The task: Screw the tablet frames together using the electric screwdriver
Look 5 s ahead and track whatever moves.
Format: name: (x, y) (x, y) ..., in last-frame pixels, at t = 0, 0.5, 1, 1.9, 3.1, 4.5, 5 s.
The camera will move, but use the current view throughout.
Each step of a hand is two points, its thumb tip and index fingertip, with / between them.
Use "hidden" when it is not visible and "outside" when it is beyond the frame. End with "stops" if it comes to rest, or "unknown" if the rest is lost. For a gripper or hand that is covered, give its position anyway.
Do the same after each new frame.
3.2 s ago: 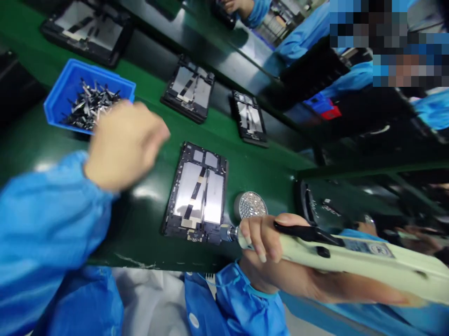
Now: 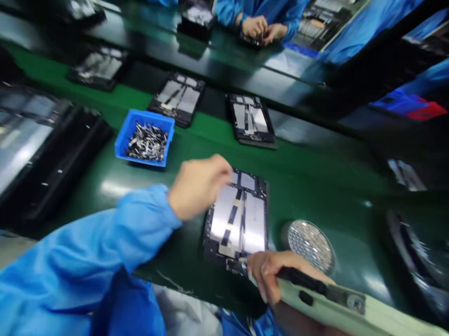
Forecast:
cream electric screwdriver: (344, 306) hidden outside outside (331, 117) hidden outside
small black strip part: hidden (256, 225) (224, 157) (220, 154) (222, 161) hidden hidden
left hand: (227, 178)/(226, 178) (258, 226)/(251, 226) (226, 156)/(221, 153) (226, 155)/(214, 156) (217, 163)/(222, 164) unknown

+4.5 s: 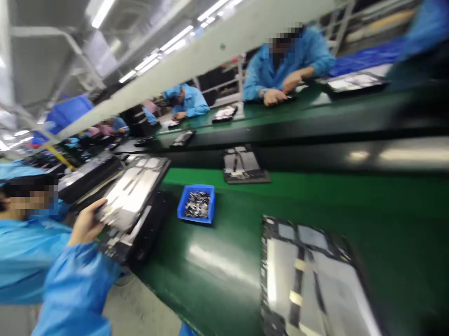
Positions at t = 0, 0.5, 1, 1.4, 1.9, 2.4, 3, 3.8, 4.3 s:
cream electric screwdriver: hidden hidden hidden hidden hidden hidden (296, 187) (281, 191) (271, 190)
black and silver tablet frame: hidden hidden (306, 281) (308, 286) (309, 294) stops

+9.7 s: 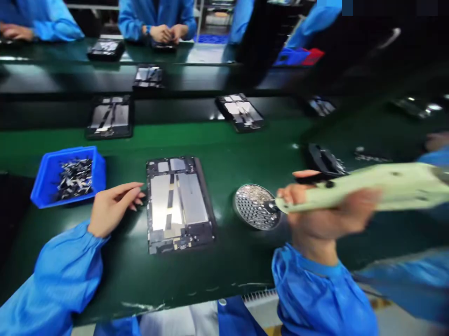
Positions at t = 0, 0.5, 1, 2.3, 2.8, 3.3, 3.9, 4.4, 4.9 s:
cream electric screwdriver: (365, 189) (188, 243) (175, 247) (336, 182) (336, 188) (286, 188) (142, 125) (138, 131) (156, 114)
small black strip part: (142, 187) (149, 197) (196, 207) (157, 169) (150, 161) (150, 163) (155, 164) (151, 164) hidden
left hand: (143, 190)/(141, 187) (147, 196)/(147, 195) (191, 211)/(194, 209) (153, 166)/(148, 167) (148, 155)/(143, 162) (147, 163)/(147, 166) (149, 164)/(153, 165) (148, 166)/(154, 166) (148, 165)/(150, 165)
right hand: (375, 191)/(294, 179) (190, 257)/(168, 225) (161, 263)/(160, 240) (352, 179)/(290, 173) (340, 189)/(290, 179) (318, 175)/(264, 169) (127, 114)/(129, 130) (123, 122)/(130, 138) (144, 105)/(141, 120)

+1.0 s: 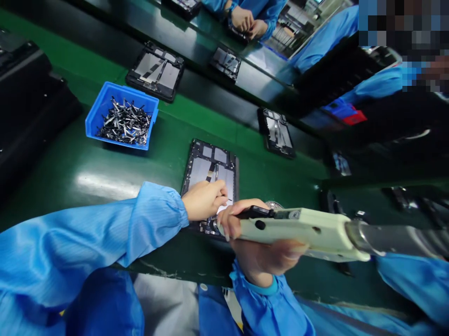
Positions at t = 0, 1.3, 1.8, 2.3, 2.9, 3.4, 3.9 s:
cream electric screwdriver: (291, 231) (392, 230) (383, 235) (361, 218) (241, 95) (225, 98) (279, 89)
small black strip part: (229, 199) (206, 147) (201, 135) (192, 138) (194, 140) (190, 139) hidden
left hand: (221, 200)/(225, 200) (207, 143)/(199, 141) (206, 129)/(192, 133) (188, 136)/(187, 139) (188, 138)/(191, 141) (187, 139)/(191, 142) (188, 139)/(189, 139)
right hand: (295, 242)/(232, 216) (419, 235)/(340, 206) (393, 238)/(334, 211) (416, 221)/(336, 193) (242, 74)/(215, 92) (223, 80)/(204, 102) (293, 71)/(241, 88)

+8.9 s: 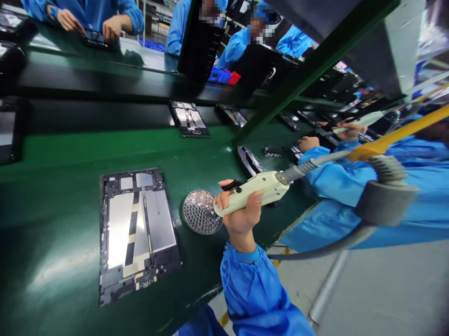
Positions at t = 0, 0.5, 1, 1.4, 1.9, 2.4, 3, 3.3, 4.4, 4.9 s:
cream electric screwdriver: (251, 192) (249, 191) (217, 266) (130, 304) (150, 321) (267, 204) (255, 199) (252, 200) (96, 141) (93, 143)
small black strip part: hidden hidden (67, 232) (85, 229) (160, 225) (156, 223) (157, 224) (124, 197) (118, 179) (116, 179)
right hand: (260, 191)/(223, 186) (257, 188)/(221, 186) (248, 299)/(169, 239) outside/(114, 282) outside/(128, 299) (290, 211)/(233, 196) (263, 201)/(220, 196) (256, 203)/(218, 197) (81, 125)/(81, 143) (74, 132)/(82, 148)

